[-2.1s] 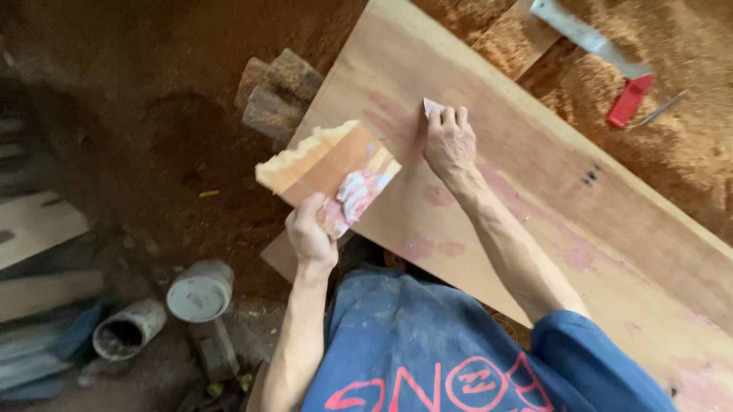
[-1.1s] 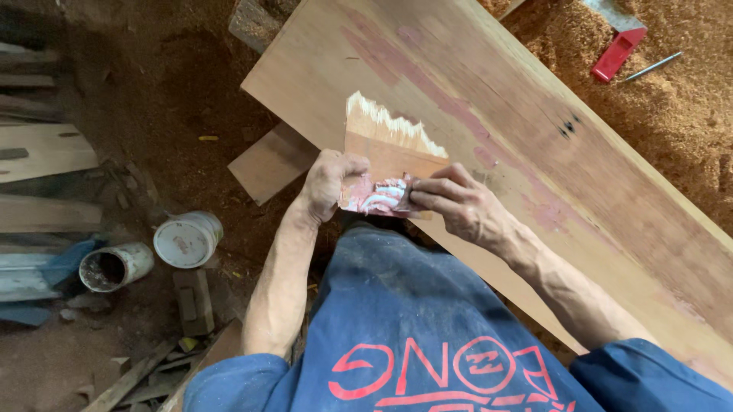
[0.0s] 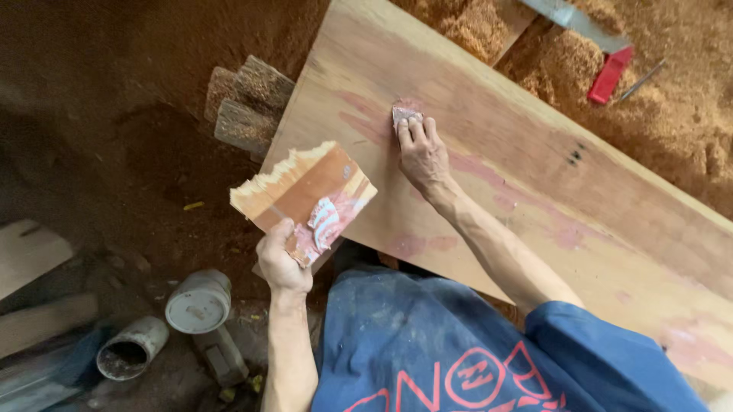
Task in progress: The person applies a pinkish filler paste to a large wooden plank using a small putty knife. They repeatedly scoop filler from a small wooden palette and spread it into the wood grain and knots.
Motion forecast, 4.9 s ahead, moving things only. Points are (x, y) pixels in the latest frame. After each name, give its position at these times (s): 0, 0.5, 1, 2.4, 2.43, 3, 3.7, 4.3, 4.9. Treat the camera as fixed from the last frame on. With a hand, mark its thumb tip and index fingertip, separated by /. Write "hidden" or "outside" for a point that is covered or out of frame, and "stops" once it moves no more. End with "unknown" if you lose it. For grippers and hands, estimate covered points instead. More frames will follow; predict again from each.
small wooden palette with a jagged edge: (307, 198) (304, 181) (303, 172) (509, 209) (514, 212) (558, 238) (478, 185) (473, 191) (471, 190)
small flat putty knife: (407, 117) (400, 128) (404, 124) (557, 261) (561, 262) (582, 277) (590, 164) (580, 160) (588, 180)
left hand: (283, 224)/(292, 208) (280, 205)/(290, 194) (279, 194)/(290, 187) (485, 208)/(490, 226) (489, 211)/(496, 228) (536, 234)/(533, 250) (456, 189)/(462, 185) (448, 198)/(455, 196) (453, 201)/(460, 198)
right hand: (406, 143)/(403, 123) (409, 137)/(400, 123) (406, 148)/(404, 129) (569, 272)/(574, 264) (573, 275)/(578, 267) (594, 285)/(596, 283) (594, 184)/(600, 170) (585, 188)/(583, 176) (588, 193)/(582, 175)

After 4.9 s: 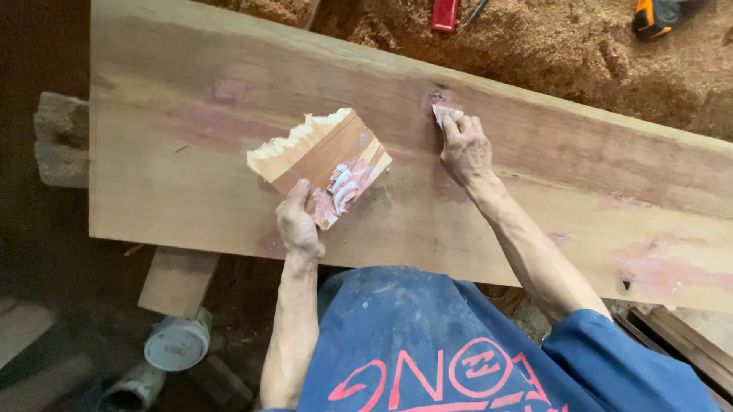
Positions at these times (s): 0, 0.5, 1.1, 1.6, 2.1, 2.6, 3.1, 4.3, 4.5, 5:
small wooden palette with a jagged edge: (322, 164) (358, 165) (356, 174) (327, 155) (322, 148) (324, 149) (319, 145) (334, 140) (337, 142) (321, 130)
small flat putty knife: (444, 116) (393, 200) (395, 200) (449, 87) (443, 95) (447, 84) (427, 81) (463, 121) (471, 120) (407, 93)
left hand: (302, 181)/(317, 175) (331, 173)/(342, 187) (335, 180)/(342, 200) (301, 169)/(311, 156) (296, 165)/(307, 156) (298, 163)/(310, 157) (292, 160)/(306, 155) (303, 156)/(316, 150) (308, 153)/(320, 154) (290, 147)/(304, 143)
right hand: (450, 129)/(436, 112) (413, 203)/(404, 199) (432, 211)/(404, 202) (449, 105)/(452, 86) (448, 114)/(446, 96) (446, 104)/(447, 87) (429, 96)/(430, 77) (466, 136)/(465, 117) (472, 132)/(470, 117) (408, 113)/(408, 94)

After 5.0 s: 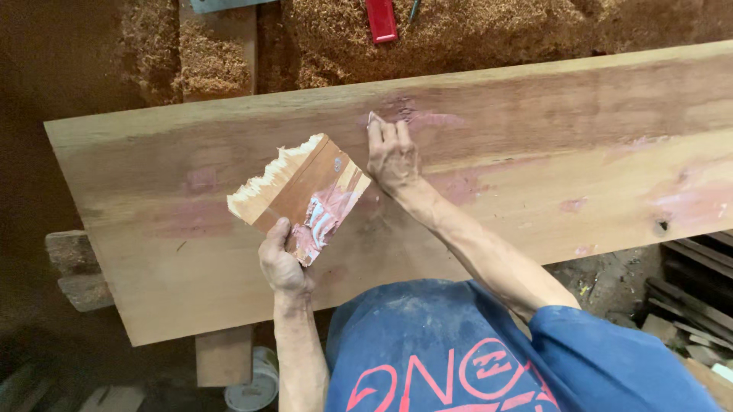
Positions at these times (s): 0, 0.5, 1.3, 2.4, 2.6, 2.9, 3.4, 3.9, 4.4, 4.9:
small wooden palette with a jagged edge: (302, 195) (306, 204) (308, 209) (257, 222) (263, 214) (309, 206) (298, 208) (300, 205) (285, 204) (265, 201)
small flat putty knife: (374, 121) (398, 153) (427, 98) (368, 122) (423, 117) (424, 123) (410, 107) (415, 132) (398, 101) (439, 113)
left hand: (280, 223)/(291, 212) (288, 229)/(300, 218) (290, 235)/(301, 220) (248, 252)/(251, 224) (254, 244)/(261, 223) (296, 233)/(300, 215) (285, 239)/(291, 223) (287, 234)/(294, 219) (271, 233)/(282, 216) (254, 228)/(265, 212)
right hand: (382, 140)/(376, 122) (414, 156)/(395, 140) (429, 105)/(432, 91) (380, 139)/(372, 121) (437, 130)/(422, 111) (439, 145)/(430, 123) (415, 123)/(413, 106) (424, 152)/(415, 132) (393, 113)/(400, 114) (436, 119)/(440, 120)

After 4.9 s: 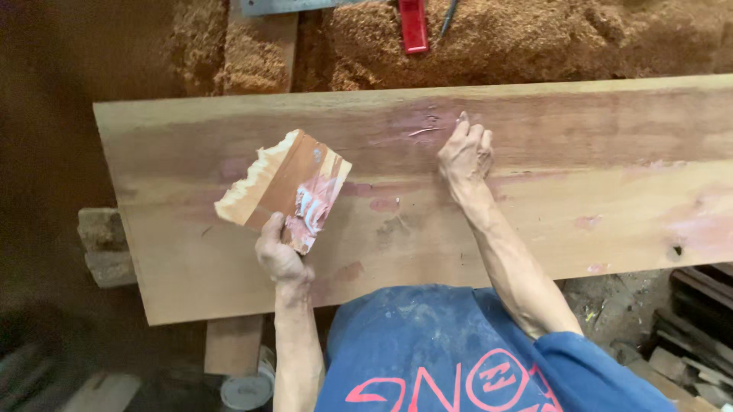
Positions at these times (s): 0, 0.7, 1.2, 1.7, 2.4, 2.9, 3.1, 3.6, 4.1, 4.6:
small wooden palette with a jagged edge: (287, 189) (328, 209) (377, 230) (428, 238) (336, 195) (321, 170) (320, 167) (320, 161) (313, 157) (298, 151)
small flat putty knife: (462, 120) (357, 235) (430, 247) (451, 257) (431, 114) (435, 126) (450, 101) (437, 106) (458, 98) (496, 106)
left hand: (274, 213)/(285, 200) (309, 221)/(315, 230) (349, 242)/(355, 257) (409, 239)/(412, 250) (314, 215)/(322, 211) (296, 193)/(307, 188) (296, 187)/(306, 187) (295, 180)/(304, 181) (287, 178)/(295, 183) (272, 179)/(282, 166)
right hand: (459, 125)/(462, 127) (374, 238)/(363, 236) (460, 241)/(443, 249) (493, 249)/(464, 258) (440, 132)/(438, 111) (446, 140)/(442, 128) (449, 114)/(454, 98) (447, 128)/(443, 106) (454, 113)/(456, 112) (498, 116)/(495, 124)

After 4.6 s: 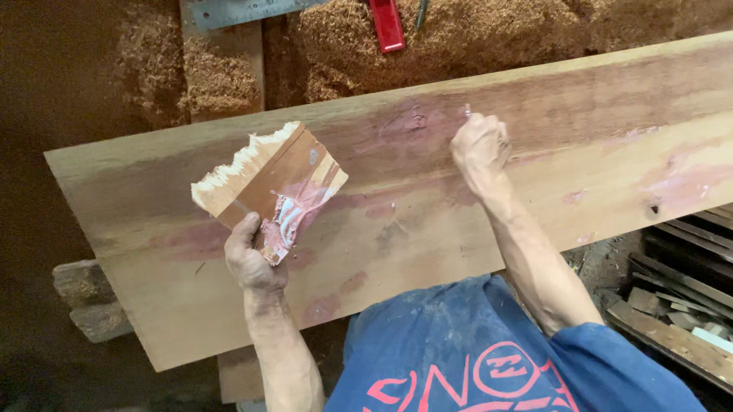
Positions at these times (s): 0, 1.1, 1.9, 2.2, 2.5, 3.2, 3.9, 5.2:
small wooden palette with a jagged edge: (273, 187) (269, 285) (239, 306) (231, 295) (227, 300) (201, 322) (180, 369) (273, 296)
small flat putty knife: (468, 113) (378, 211) (318, 198) (321, 180) (307, 192) (269, 213) (182, 236) (411, 194)
left hand: (249, 220)/(259, 204) (269, 316)/(272, 298) (236, 337)/(241, 318) (227, 326)/(233, 311) (223, 329)/(228, 312) (199, 355)/(205, 337) (180, 401)/(182, 378) (269, 326)/(272, 303)
right hand: (471, 123)/(469, 131) (390, 222)/(384, 209) (331, 219)/(320, 199) (335, 198)/(326, 184) (327, 212)/(313, 191) (282, 229)/(267, 210) (203, 244)/(183, 234) (422, 194)/(418, 185)

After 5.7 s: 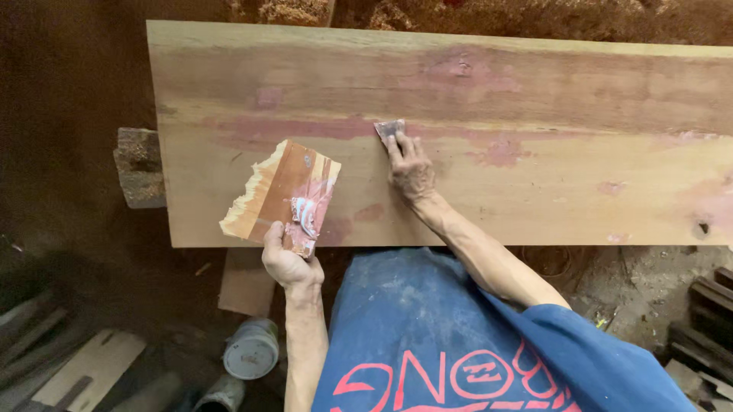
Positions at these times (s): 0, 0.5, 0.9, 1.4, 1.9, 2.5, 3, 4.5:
small wooden palette with a jagged edge: (285, 197) (255, 175) (254, 181) (287, 165) (311, 169) (362, 156) (349, 157) (348, 152)
small flat putty knife: (389, 132) (421, 111) (356, 152) (434, 143) (480, 142) (516, 144) (496, 153) (509, 138)
left hand: (275, 223)/(284, 208) (240, 203)/(253, 189) (241, 207)/(254, 191) (272, 189)/(285, 178) (296, 190)/(307, 181) (345, 177)/(356, 174) (332, 177)/(343, 172) (329, 177)/(339, 177)
right hand: (397, 157)/(392, 134) (422, 118)/(424, 115) (371, 167)/(361, 150) (438, 162)/(436, 149) (491, 167)/(484, 142) (512, 166)/(513, 150) (506, 165)/(501, 151) (516, 154)/(514, 138)

